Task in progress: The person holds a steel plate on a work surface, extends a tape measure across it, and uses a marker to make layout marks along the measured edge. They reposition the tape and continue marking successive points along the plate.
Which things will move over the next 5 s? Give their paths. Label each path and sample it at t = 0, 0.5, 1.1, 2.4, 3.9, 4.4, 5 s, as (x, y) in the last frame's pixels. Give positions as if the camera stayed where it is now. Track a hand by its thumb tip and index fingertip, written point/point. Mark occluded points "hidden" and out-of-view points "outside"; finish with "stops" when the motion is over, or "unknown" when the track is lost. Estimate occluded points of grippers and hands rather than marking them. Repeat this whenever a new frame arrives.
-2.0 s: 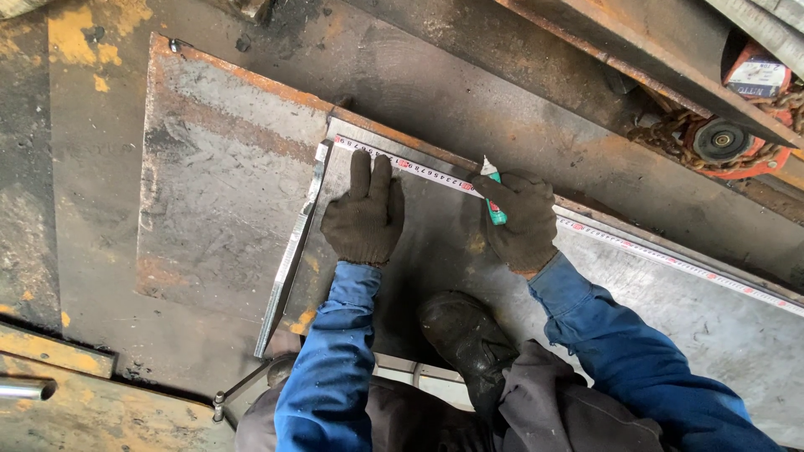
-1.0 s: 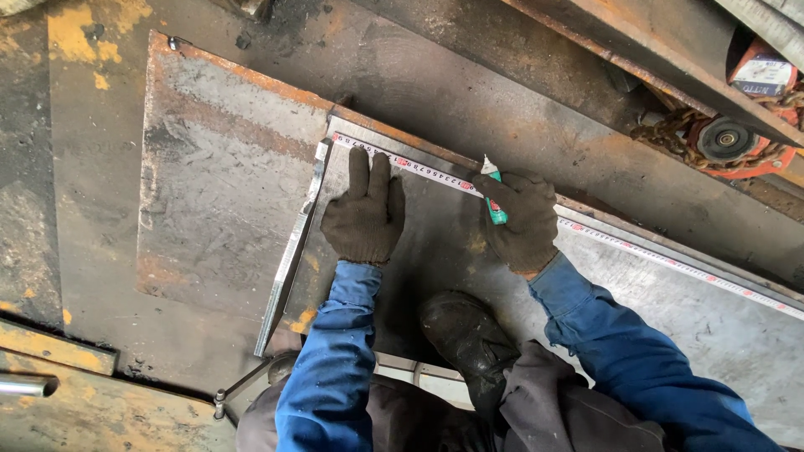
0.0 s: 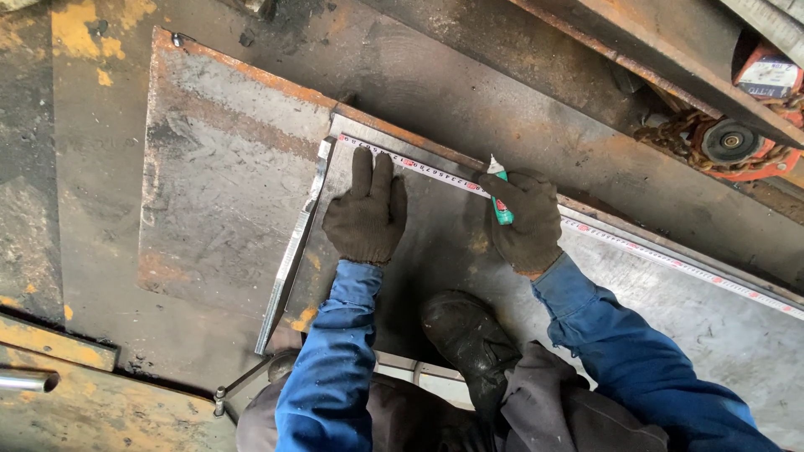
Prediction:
white measuring tape: (570, 222) (568, 221) (567, 220) (568, 205) stops

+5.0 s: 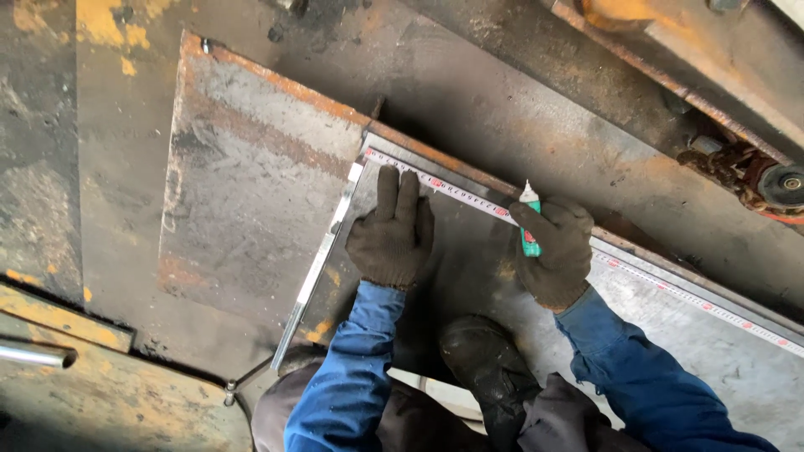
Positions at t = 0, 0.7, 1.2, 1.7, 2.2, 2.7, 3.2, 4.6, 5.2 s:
right hand: (529, 230)/(515, 208) (527, 226)/(514, 201) (529, 226)/(518, 203) (529, 227)/(519, 207) (527, 225)/(517, 203) (525, 225)/(516, 205) (526, 223)/(515, 202) (515, 221)/(514, 202) (518, 221)/(514, 201)

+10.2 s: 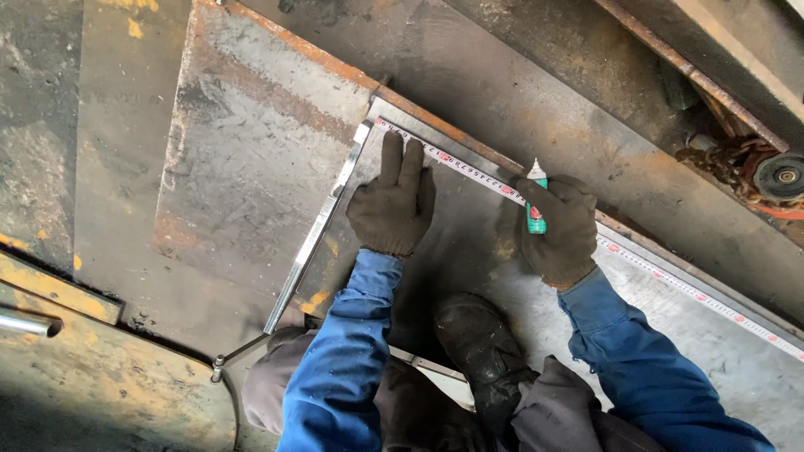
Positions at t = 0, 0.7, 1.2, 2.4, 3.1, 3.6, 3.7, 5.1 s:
white measuring tape: (602, 241) (604, 225) (608, 216) (609, 215) (605, 215) (600, 224) (601, 226) (607, 229)

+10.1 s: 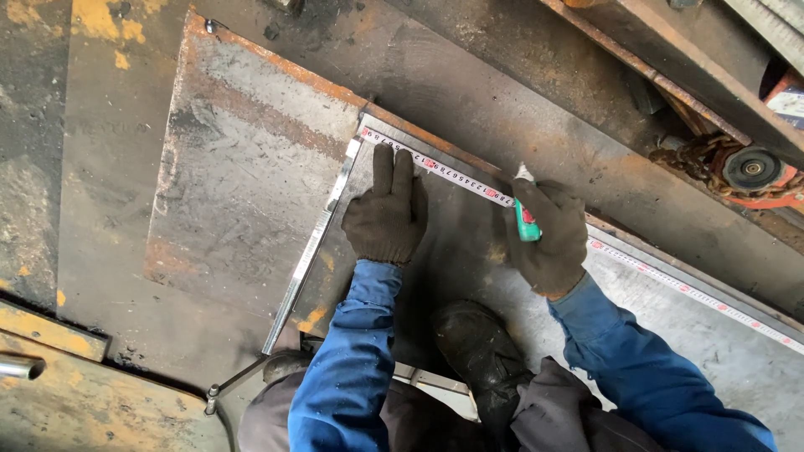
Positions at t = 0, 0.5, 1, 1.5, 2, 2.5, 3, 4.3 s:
green paint marker: (526, 210) (470, 212) (456, 202) (451, 203) (448, 204) (447, 202) stops
white measuring tape: (592, 242) (583, 238) (580, 238) stops
right hand: (511, 210)/(517, 186) (461, 218)/(462, 195) (449, 209)/(450, 185) (443, 210)/(446, 183) (439, 213)/(441, 186) (440, 210)/(440, 183) stops

